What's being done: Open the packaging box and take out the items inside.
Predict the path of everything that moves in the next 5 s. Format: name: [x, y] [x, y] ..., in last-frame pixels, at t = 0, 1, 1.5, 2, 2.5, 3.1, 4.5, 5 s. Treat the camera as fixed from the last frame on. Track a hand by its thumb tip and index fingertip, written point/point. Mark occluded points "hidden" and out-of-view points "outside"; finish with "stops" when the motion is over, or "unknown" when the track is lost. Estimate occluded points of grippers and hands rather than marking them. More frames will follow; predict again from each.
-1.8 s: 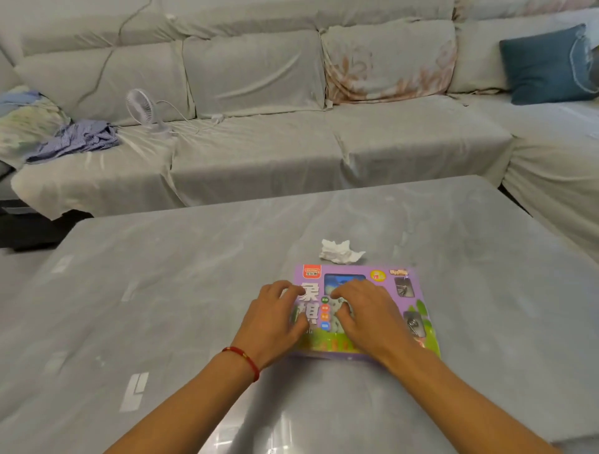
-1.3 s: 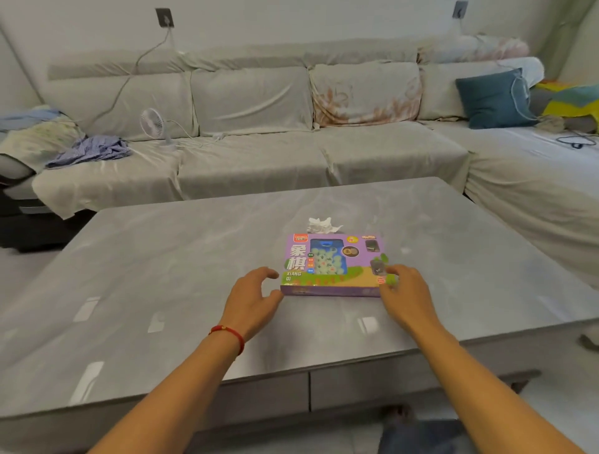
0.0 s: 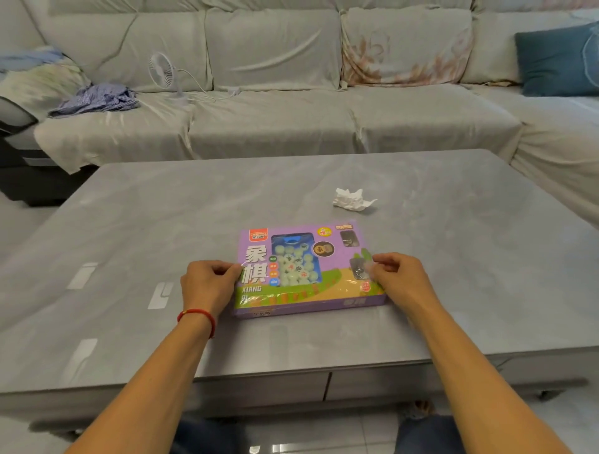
purple xiangqi cardboard box: [307, 268] [403, 267] [408, 265] [409, 264] [413, 265] [312, 267] [291, 267] [294, 283]
clear plastic wrapper: [305, 268] [299, 205] [417, 158] [442, 183] [444, 180] [440, 185] stops
crumpled white tissue: [352, 199] [352, 199] [352, 199] [352, 199] [388, 184] [393, 186] stops
blue case of chess pieces: [295, 260] [391, 258] [400, 256] [402, 255] [399, 255] [303, 259] [273, 265] [280, 276]
metal ring puzzle: [349, 239] [447, 250] [453, 246] hidden hidden [358, 244] [335, 237] [341, 260]
metal ring puzzle: [360, 269] [457, 281] hidden hidden hidden hidden [341, 273] [346, 294]
left hand: [239, 260]/[237, 267] [235, 170]/[238, 165] [355, 123]/[354, 116] [360, 181]/[341, 175] [386, 169]/[376, 167] [302, 270]/[290, 251] [284, 314]/[271, 259] [294, 323]/[281, 267]
right hand: [367, 268]/[371, 259] [475, 281]/[471, 284] [453, 251]/[458, 227] [431, 257]/[434, 235] [424, 257]/[430, 231] [361, 272]/[370, 257] [350, 254]/[348, 267] [353, 269]/[359, 269]

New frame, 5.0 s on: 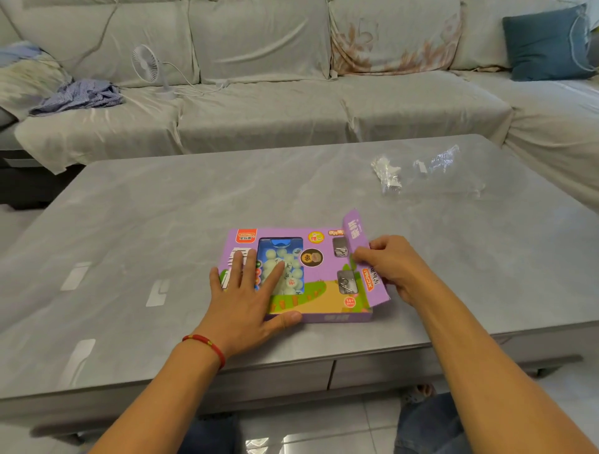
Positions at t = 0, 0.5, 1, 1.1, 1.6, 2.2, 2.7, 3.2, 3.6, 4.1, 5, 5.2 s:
purple xiangqi cardboard box: [295, 273] [290, 272] [290, 273] [291, 272] [273, 244] [299, 200] [318, 165] [335, 158] stops
clear plastic tray: hidden hidden [354, 261] [355, 260] [395, 261] [426, 258] [428, 252] [389, 261] [331, 287] [326, 291] [337, 296] [318, 280]
blue case of chess pieces: [281, 267] [280, 263] [280, 263] [281, 263] [380, 256] [410, 252] [407, 247] [371, 257] [315, 284] [317, 289] [345, 243] [359, 232]
metal ring puzzle: [341, 248] hidden hidden hidden [437, 246] [478, 242] [473, 232] [432, 237] [408, 248] [375, 262] [387, 287] [365, 268]
metal ring puzzle: [347, 282] hidden hidden hidden [445, 276] [463, 271] [479, 266] [441, 272] hidden hidden [369, 322] [353, 307]
small white instruction leaflet: hidden hidden hidden hidden hidden hidden hidden hidden hidden hidden [316, 274] [311, 261]
white chessboard paper with red grid: hidden hidden hidden hidden [415, 255] [461, 238] [460, 231] [422, 238] hidden hidden [365, 271] [374, 261]
left hand: [297, 313]/[281, 258] [328, 309]/[310, 250] [349, 309]/[338, 264] [348, 309]/[338, 266] [300, 283]/[307, 253] [324, 231]/[313, 212] [351, 177]/[338, 150] [340, 238]/[339, 221] [292, 269]/[282, 251] [300, 264]/[271, 237] [276, 287]/[275, 264] [263, 277]/[262, 264]
right hand: [353, 257]/[359, 256] [331, 268]/[329, 253] [353, 271]/[361, 265] [361, 273]/[370, 272] [454, 264]/[463, 261] [416, 260]/[414, 240] [391, 260]/[394, 233] [360, 280]/[356, 250] [311, 270]/[309, 251] [297, 258]/[311, 248] [365, 218]/[371, 237] [383, 213]/[387, 234]

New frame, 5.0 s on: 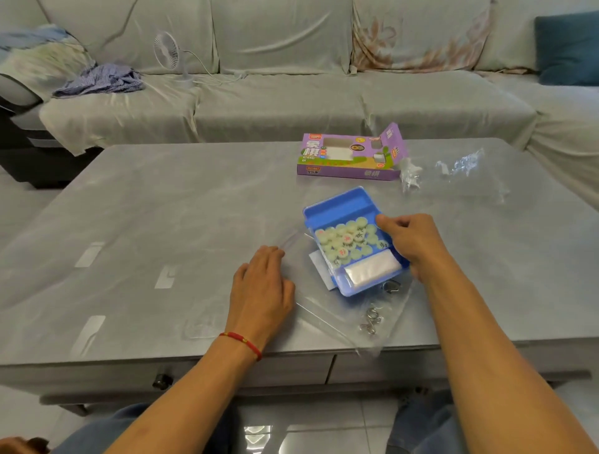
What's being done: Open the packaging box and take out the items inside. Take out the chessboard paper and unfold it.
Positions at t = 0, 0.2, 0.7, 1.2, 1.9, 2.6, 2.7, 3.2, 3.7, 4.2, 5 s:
clear plastic tray: [342, 292] [323, 275] [287, 246] [291, 254] [290, 256] [286, 254] [287, 255] [289, 255] stops
blue case of chess pieces: [353, 241] [368, 230] [409, 255] [410, 263] stops
metal ring puzzle: [392, 286] [372, 267] [328, 226] [330, 229] [325, 207] [320, 185] stops
metal ring puzzle: [372, 320] [357, 305] [331, 255] [337, 260] [331, 260] [329, 261] [331, 260] [333, 261] [335, 262] [339, 256] [336, 190]
small white instruction leaflet: [322, 269] [317, 255] [276, 233] [279, 241] [278, 238] [274, 239] [276, 240] [276, 240] [277, 241] [277, 240] [281, 238]
white chessboard paper with red grid: [372, 269] [381, 260] [416, 278] [408, 279] [395, 280] stops
left hand: [281, 278]/[281, 257] [269, 268]/[269, 256] [246, 254]/[241, 258] [260, 258]/[253, 243] [268, 251]/[264, 225] [271, 260]/[268, 238] [274, 263]/[271, 238] [276, 263]/[269, 245] [276, 263]/[268, 244] [279, 265]/[261, 244] [269, 252]/[266, 232]
right hand: [375, 216]/[379, 236] [394, 212]/[397, 234] [441, 240]/[441, 257] [333, 225]/[330, 222] [330, 192]/[331, 198] [334, 247]/[333, 243] [334, 265]/[336, 255] [334, 263]/[337, 257] [337, 257]/[339, 256] [338, 267]/[340, 256] [337, 188]/[344, 188]

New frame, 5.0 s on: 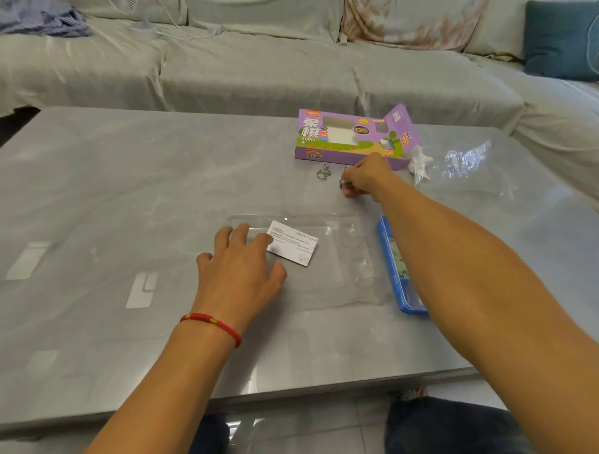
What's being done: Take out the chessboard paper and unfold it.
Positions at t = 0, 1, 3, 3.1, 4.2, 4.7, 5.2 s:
clear plastic tray: [304, 261] [304, 262] [242, 146] [247, 145] stops
blue case of chess pieces: [409, 265] [409, 265] [409, 265] [409, 265] [325, 277] stops
small white instruction leaflet: [292, 242] [334, 185] [378, 182] stops
white chessboard paper with red grid: [437, 300] [437, 300] hidden hidden [356, 324] [367, 322] [361, 325]
left hand: [277, 259]/[270, 233] [264, 261]/[250, 230] [222, 162]/[197, 162] [238, 156]/[216, 157] [375, 320]/[318, 264] [389, 321]/[321, 254] [382, 326]/[316, 257]
right hand: [344, 178]/[350, 177] [349, 191]/[354, 197] [363, 233]/[365, 206] [368, 236]/[368, 209] [373, 273]/[377, 290] [352, 274]/[376, 272] [368, 276]/[373, 286]

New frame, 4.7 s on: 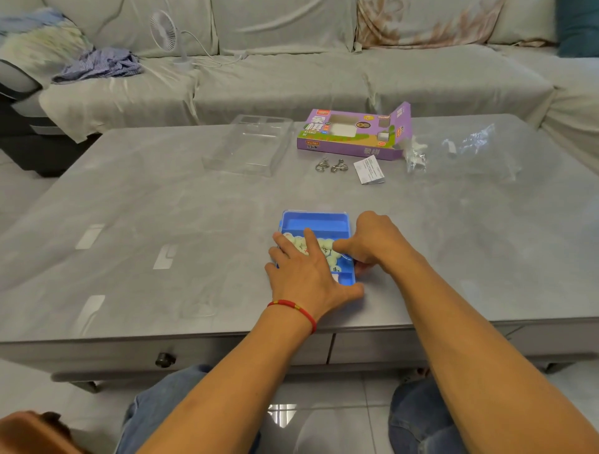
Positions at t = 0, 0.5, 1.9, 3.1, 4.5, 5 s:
blue case of chess pieces: [316, 250] [313, 252] [247, 246] [198, 246] stops
white chessboard paper with red grid: [335, 278] [329, 280] [304, 232] [328, 259] [327, 268] [313, 264]
left hand: [361, 283]/[305, 227] [355, 286]/[300, 230] [143, 260]/[134, 243] [312, 222]/[317, 235] [309, 228]/[302, 220] [294, 232]/[300, 233]
right hand: [333, 245]/[354, 243] [347, 246]/[353, 256] [331, 215]/[324, 221] [340, 220]/[340, 210] [323, 226]/[320, 228] [313, 232]/[309, 237]

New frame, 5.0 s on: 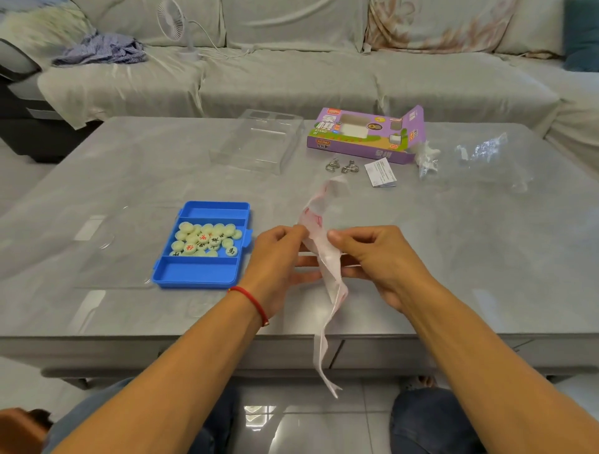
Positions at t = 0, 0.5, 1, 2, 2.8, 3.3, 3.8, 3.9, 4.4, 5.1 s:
metal ring puzzle: [332, 166] [332, 166] [332, 166] [332, 166] [333, 151] [336, 155] stops
metal ring puzzle: [350, 168] [350, 168] [350, 168] [350, 168] [347, 166] [345, 165] [365, 160] stops
small white instruction leaflet: [380, 172] [380, 172] [380, 172] [380, 172] [361, 152] [358, 151] [380, 150] [382, 152] stops
white chessboard paper with red grid: [328, 267] [341, 285] [333, 290] [347, 270] [338, 254] [336, 251] [335, 250] [335, 250] [333, 250] [336, 240]
left hand: [309, 233]/[314, 234] [307, 226]/[292, 211] [313, 229]/[316, 231] [331, 261]/[326, 229] [319, 237]/[314, 209] [319, 237]/[314, 210] [319, 237]/[313, 210] [319, 237]/[312, 210] [325, 238]/[317, 214] [328, 248]/[318, 218]
right hand: [330, 234]/[325, 239] [357, 221]/[355, 229] [352, 225]/[345, 233] [378, 258]/[377, 230] [326, 166]/[331, 157] [351, 170]/[347, 161] [371, 169]/[368, 159] [371, 176]/[370, 170] [383, 170]/[394, 172] [360, 244]/[364, 213]

